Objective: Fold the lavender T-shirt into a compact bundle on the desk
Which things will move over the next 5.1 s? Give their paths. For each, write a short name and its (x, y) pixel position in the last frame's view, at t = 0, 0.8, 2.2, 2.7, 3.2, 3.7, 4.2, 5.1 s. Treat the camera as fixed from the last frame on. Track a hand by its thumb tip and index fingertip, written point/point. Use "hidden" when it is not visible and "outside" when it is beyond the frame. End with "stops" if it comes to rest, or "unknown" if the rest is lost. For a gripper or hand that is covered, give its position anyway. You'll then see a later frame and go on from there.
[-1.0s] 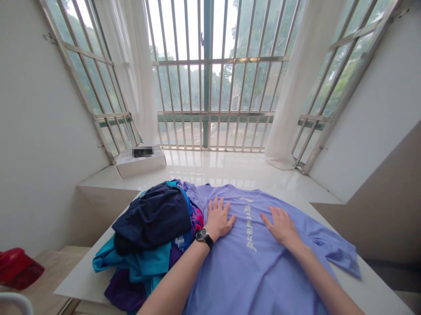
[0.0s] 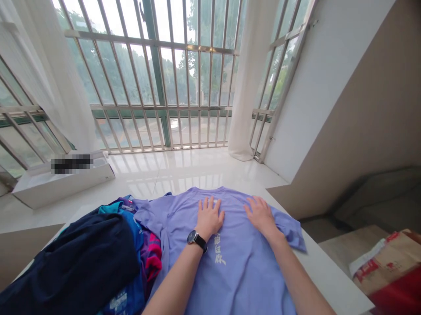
left hand: (224, 211)/(220, 200) (224, 211)/(220, 200) (234, 225)/(237, 221) (240, 225)/(239, 226) (236, 216)/(236, 216) (224, 206)/(226, 208) (230, 224)/(232, 212) (217, 209)/(214, 215)
right hand: (246, 206)/(248, 199) (293, 214)/(296, 220) (248, 215)/(249, 217) (245, 220)/(244, 215) (241, 224)/(239, 219) (244, 237)/(252, 240) (239, 248)/(246, 253) (249, 205)/(249, 205)

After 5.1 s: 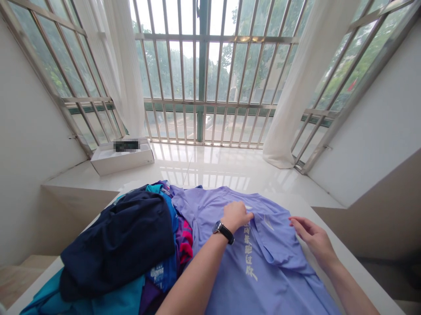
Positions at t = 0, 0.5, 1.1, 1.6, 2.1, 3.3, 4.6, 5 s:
lavender T-shirt: (251, 258) (251, 259) (251, 261) (251, 261) (252, 261) (253, 268) (254, 269) (257, 277)
left hand: (249, 214)/(245, 220) (265, 216)/(260, 231) (261, 226)/(261, 230) (270, 243)/(273, 225) (275, 234)/(271, 219) (271, 255)/(276, 250) (243, 213)/(245, 213) (258, 236)/(263, 231)
right hand: (292, 221)/(290, 220) (286, 214)/(288, 212) (282, 218)/(281, 211) (281, 215)/(282, 215) (285, 211)/(285, 212) (284, 210)/(283, 211) (289, 213)/(286, 208) (300, 224)/(297, 224)

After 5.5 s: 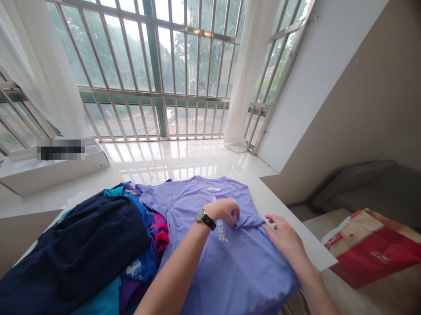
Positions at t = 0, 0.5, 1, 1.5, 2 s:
left hand: (234, 227)/(239, 219) (237, 229)/(239, 226) (222, 195)/(220, 196) (217, 192)/(218, 192) (227, 199)/(225, 190)
right hand: (266, 223)/(265, 218) (263, 228)/(260, 222) (243, 229)/(236, 226) (248, 225)/(247, 222) (254, 224)/(256, 227)

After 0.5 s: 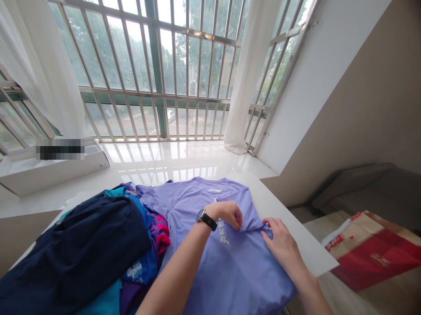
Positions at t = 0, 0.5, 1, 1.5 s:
left hand: (238, 231)/(240, 228) (222, 197)/(221, 197) (218, 193)/(219, 193) (228, 201)/(225, 191)
right hand: (264, 230)/(261, 224) (244, 231)/(237, 228) (250, 227)/(248, 224) (255, 226)/(256, 229)

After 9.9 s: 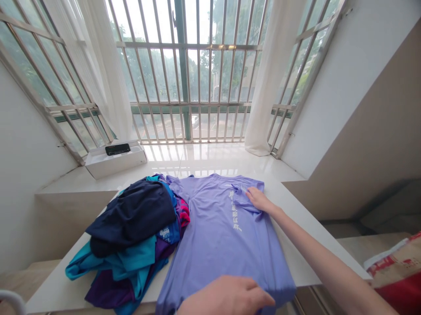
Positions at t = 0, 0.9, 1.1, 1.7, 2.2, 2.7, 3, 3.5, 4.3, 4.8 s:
lavender T-shirt: (224, 238) (247, 234) (251, 234) (239, 228) (235, 222) (237, 219) stops
left hand: (260, 293)/(266, 281) (249, 214)/(243, 202) (252, 214)/(242, 202) (245, 183)/(241, 183) (235, 175)/(235, 181) (237, 175)/(237, 176) (235, 172)/(236, 172) (235, 175)/(235, 174) (239, 177)/(238, 171) (234, 176)/(236, 173)
right hand: (246, 193)/(243, 190) (245, 186)/(245, 177) (250, 187)/(252, 178) (303, 254)/(300, 238) (262, 203)/(258, 202) (245, 194)/(244, 193) (245, 194)/(243, 195) (244, 195)/(242, 193) (244, 194)/(243, 196) (242, 197)/(240, 194)

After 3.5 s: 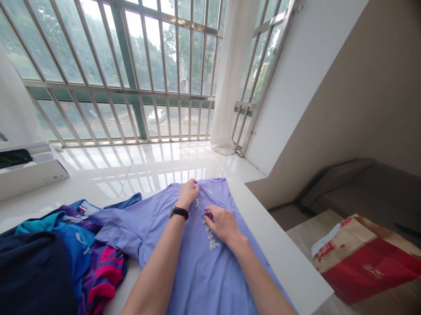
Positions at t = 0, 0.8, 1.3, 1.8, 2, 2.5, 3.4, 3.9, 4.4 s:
lavender T-shirt: (201, 248) (202, 249) (203, 249) (203, 249) (203, 249) (203, 249) (203, 250) (203, 249) (207, 253)
left hand: (197, 186)/(197, 183) (202, 188)/(201, 181) (196, 187)/(199, 182) (197, 195)/(200, 188) (198, 200)/(201, 187) (196, 199)/(201, 185) (196, 190)/(200, 182) (191, 188)/(196, 181) (216, 199)/(215, 194)
right hand: (207, 216)/(204, 212) (207, 215)/(206, 215) (205, 219)/(201, 214) (204, 219)/(202, 216) (204, 220)/(202, 217) (204, 218)/(203, 217) (210, 209)/(207, 211) (203, 216)/(201, 218) (201, 227)/(198, 227)

